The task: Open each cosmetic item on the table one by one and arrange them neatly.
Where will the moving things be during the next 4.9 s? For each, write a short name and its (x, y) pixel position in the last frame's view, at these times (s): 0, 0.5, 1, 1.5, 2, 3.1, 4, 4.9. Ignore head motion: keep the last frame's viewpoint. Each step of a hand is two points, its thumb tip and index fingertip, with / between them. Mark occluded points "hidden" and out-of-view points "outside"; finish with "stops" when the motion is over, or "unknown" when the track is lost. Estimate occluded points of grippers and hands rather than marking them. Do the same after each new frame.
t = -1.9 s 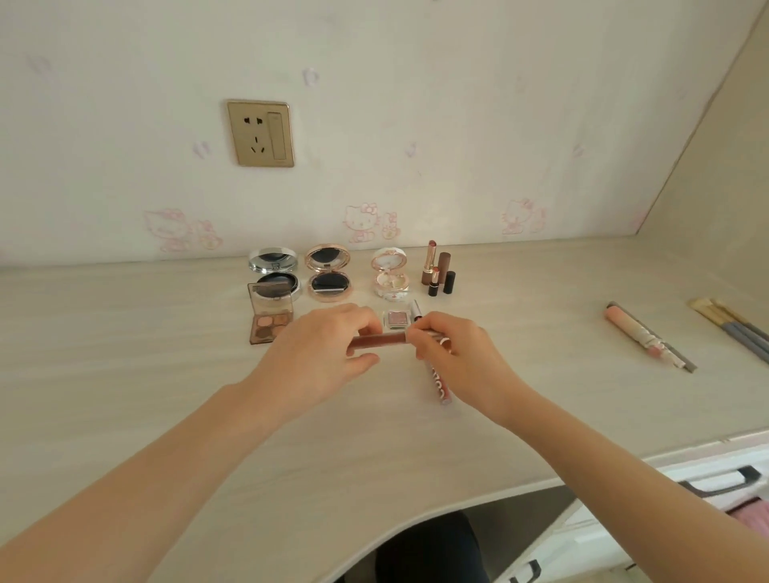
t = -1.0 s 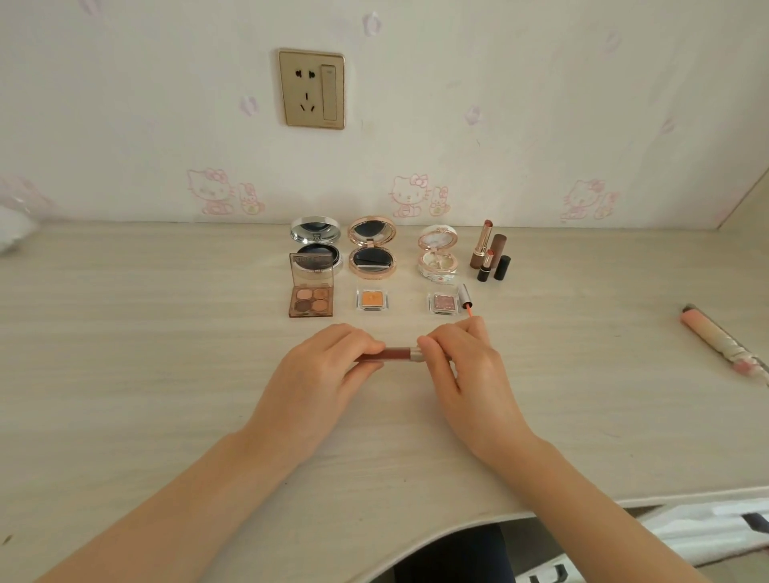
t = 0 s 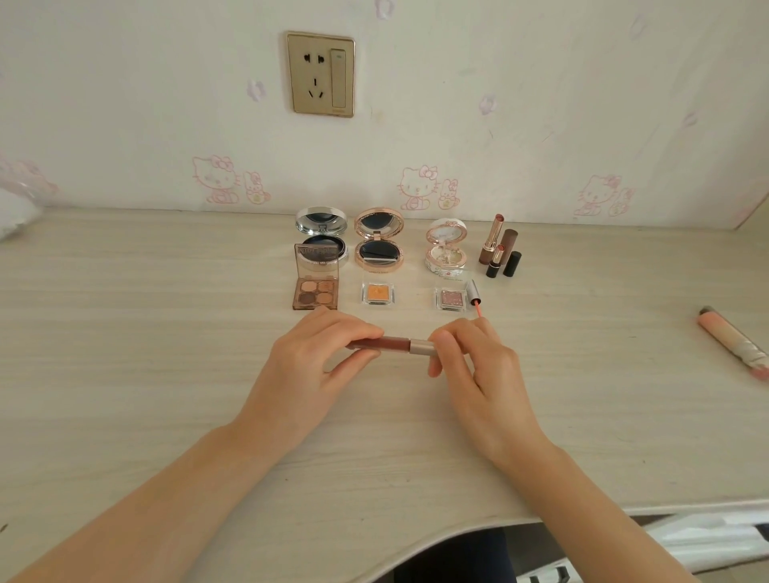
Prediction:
red-brown lip gloss with gold cap: (396, 344) (393, 342) (393, 338) (394, 332) (405, 323) (544, 339) (510, 335) (498, 328)
left hand: (376, 350)/(380, 329) (373, 351)/(379, 329) (370, 346)/(374, 326) (371, 342)/(371, 317) (361, 342)/(374, 322) (560, 410)/(556, 374) (550, 413)/(544, 392) (549, 407)/(544, 387)
right hand: (441, 334)/(428, 361) (426, 347)/(418, 337) (432, 352)/(428, 330) (447, 330)/(433, 324) (486, 314)/(469, 300) (567, 263)/(552, 262) (498, 275)/(492, 278) (492, 282)/(479, 278)

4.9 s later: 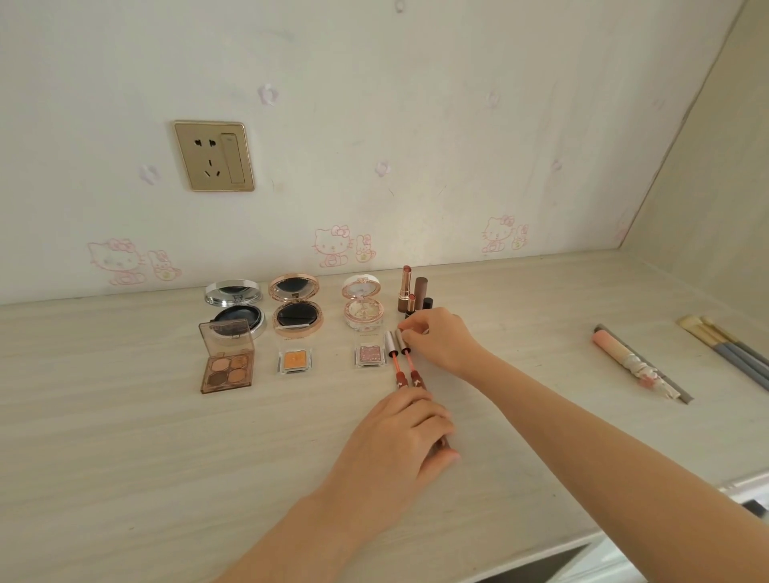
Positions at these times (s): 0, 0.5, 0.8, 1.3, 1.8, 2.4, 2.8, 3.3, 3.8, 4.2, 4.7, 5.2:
red-brown lip gloss with gold cap: (416, 377) (412, 375) (429, 397) stops
peach lip gloss with bunny cap: (628, 361) (628, 361) (628, 361) (628, 361) (632, 362) (615, 346) (566, 338) (415, 352) (327, 383) (310, 393) stops
left hand: (462, 456)/(457, 435) (464, 445)/(462, 417) (468, 429)/(475, 412) (574, 379)/(583, 366) (607, 348)/(598, 319) (584, 330)/(581, 308) (532, 318)/(523, 313) (388, 347)/(382, 330) (310, 403)/(297, 370) (330, 426)/(309, 403) (313, 414)/(308, 413) (313, 419)/(301, 407)
right hand: (408, 331)/(397, 327) (424, 328)/(416, 324) (491, 351)/(480, 342) (647, 380)/(629, 364) (651, 376)/(653, 367) (642, 366)/(644, 355) (596, 349)/(588, 339) (439, 354)/(434, 355) (345, 364)/(346, 365) (312, 368)/(329, 339) (310, 369)/(316, 358) (310, 386)/(321, 339)

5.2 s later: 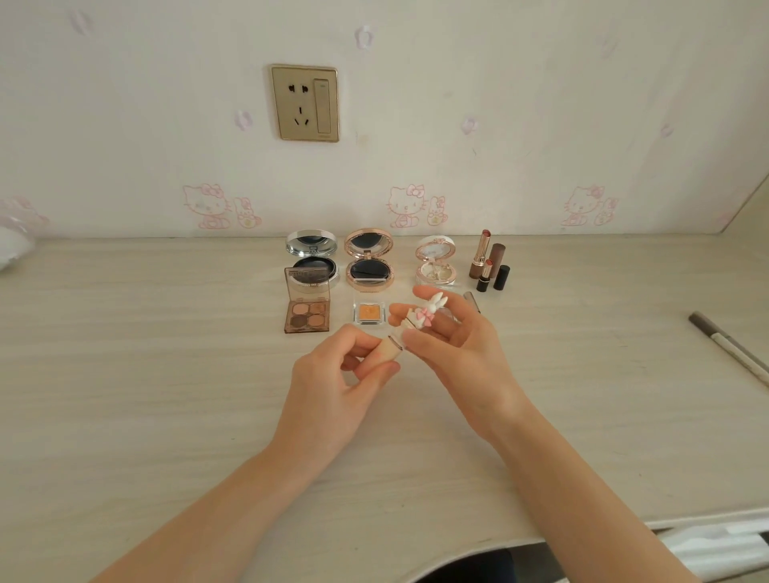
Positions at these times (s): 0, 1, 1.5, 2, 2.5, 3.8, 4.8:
peach lip gloss with bunny cap: (395, 341) (399, 350) (395, 345) (395, 343) (399, 339) (562, 363) (513, 339)
left hand: (396, 367)/(387, 354) (400, 372)/(385, 359) (396, 369)/(381, 355) (394, 367)/(381, 354) (394, 367)/(383, 355) (576, 430)/(578, 384) (548, 382)/(535, 357)
right hand: (398, 335)/(408, 292) (398, 333)/(407, 307) (400, 340)/(415, 305) (408, 321)/(411, 311) (426, 310)/(428, 297) (536, 314)/(540, 318) (483, 309)/(506, 310)

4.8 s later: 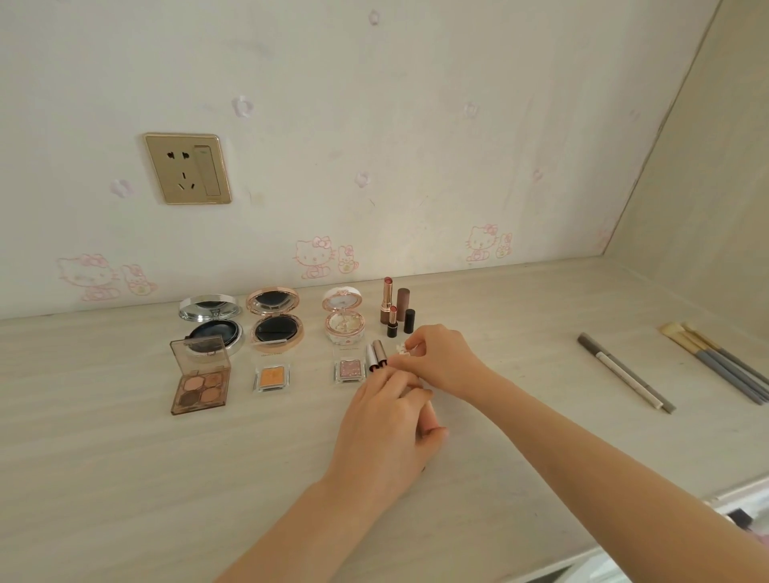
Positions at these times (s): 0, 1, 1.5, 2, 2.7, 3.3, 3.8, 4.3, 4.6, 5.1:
white eyeliner pen: (625, 376) (625, 376) (625, 376) (625, 376) (610, 371) (591, 362) (531, 359) (392, 346) (332, 356) (316, 387)
dark grey eyeliner cap: (589, 345) (589, 345) (589, 345) (589, 345) (568, 346) (550, 346) (494, 333) (363, 305) (295, 316) (340, 359)
left hand: (448, 430)/(436, 404) (438, 439)/(443, 435) (504, 370)/(526, 353) (578, 360)/(588, 347) (599, 358)/(591, 347) (550, 345)/(546, 349) (500, 342)/(513, 337) (397, 352)/(405, 349) (333, 355)/(341, 356) (313, 396)/(337, 391)
right hand: (389, 358)/(415, 355) (452, 351)/(450, 358) (588, 382)/(576, 388) (668, 387)/(656, 386) (632, 378)/(640, 380) (633, 369)/(632, 368) (557, 372)/(556, 374) (409, 377)/(428, 376) (372, 362)/(380, 366) (326, 337)/(322, 354)

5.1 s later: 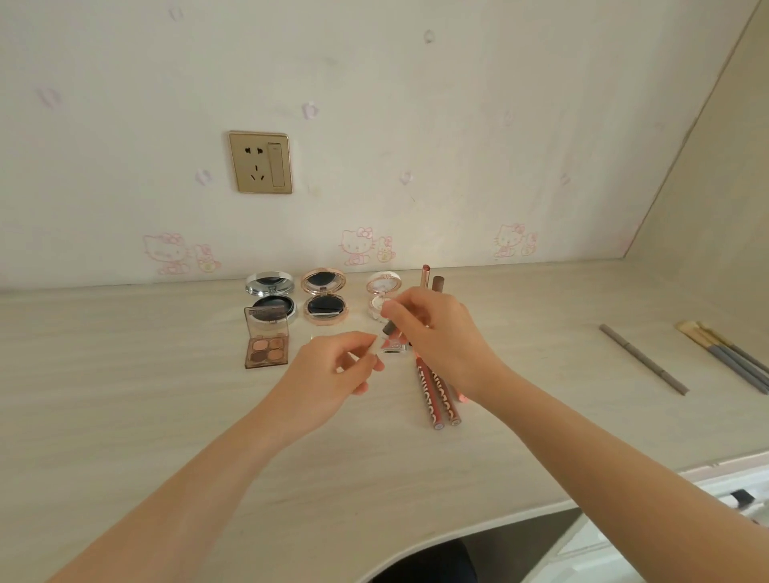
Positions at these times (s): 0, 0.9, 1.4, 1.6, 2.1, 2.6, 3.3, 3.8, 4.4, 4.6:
white eyeliner pen: (375, 345) (363, 377) (358, 383) (356, 386) (355, 393) (348, 391) (348, 359) (435, 360) (483, 384) (482, 379)
dark grey eyeliner cap: (392, 326) (381, 376) (375, 383) (374, 386) (371, 390) (373, 389) (424, 360) (480, 359) (507, 367) (507, 368)
left hand: (372, 353)/(392, 349) (368, 385)/(364, 378) (375, 386)/(349, 397) (378, 387)/(346, 400) (379, 396)/(339, 403) (383, 403)/(335, 404) (341, 364)/(358, 363) (440, 361)/(446, 341) (494, 358)/(486, 349) (495, 360)/(481, 364)
right hand: (387, 303)/(382, 317) (395, 373)/(390, 366) (391, 380)/(385, 371) (391, 381)/(383, 371) (396, 384)/(382, 375) (396, 386)/(385, 374) (422, 371)/(421, 350) (476, 369)/(480, 344) (508, 376)/(515, 375) (508, 376)/(518, 381)

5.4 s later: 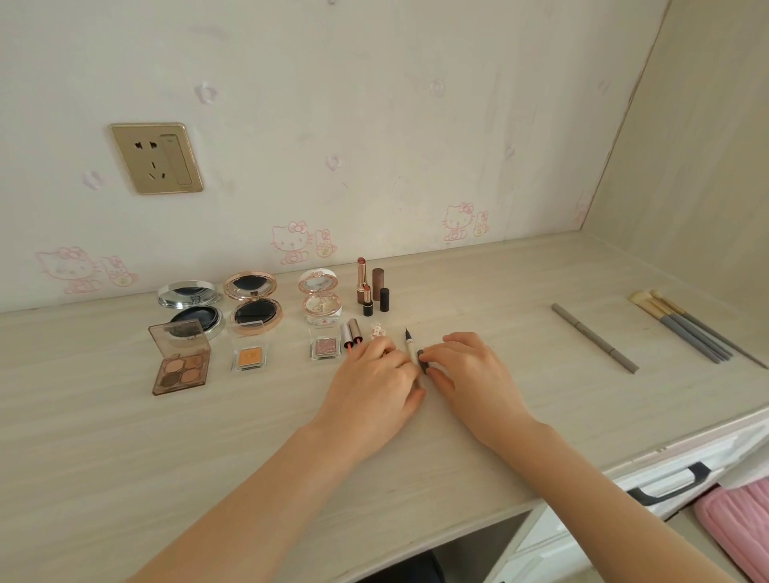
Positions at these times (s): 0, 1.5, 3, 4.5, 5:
slim grey eyebrow pencil: (594, 338) (601, 342) (430, 320) (263, 371) (270, 387)
left hand: (430, 382)/(422, 367) (569, 326)/(590, 302) (386, 328)/(405, 320) (209, 368)/(235, 361) (259, 398)/(243, 409)
right hand: (435, 365)/(426, 362) (616, 345)/(618, 333) (481, 313)/(469, 310) (332, 380)/(327, 358) (291, 374)/(285, 367)

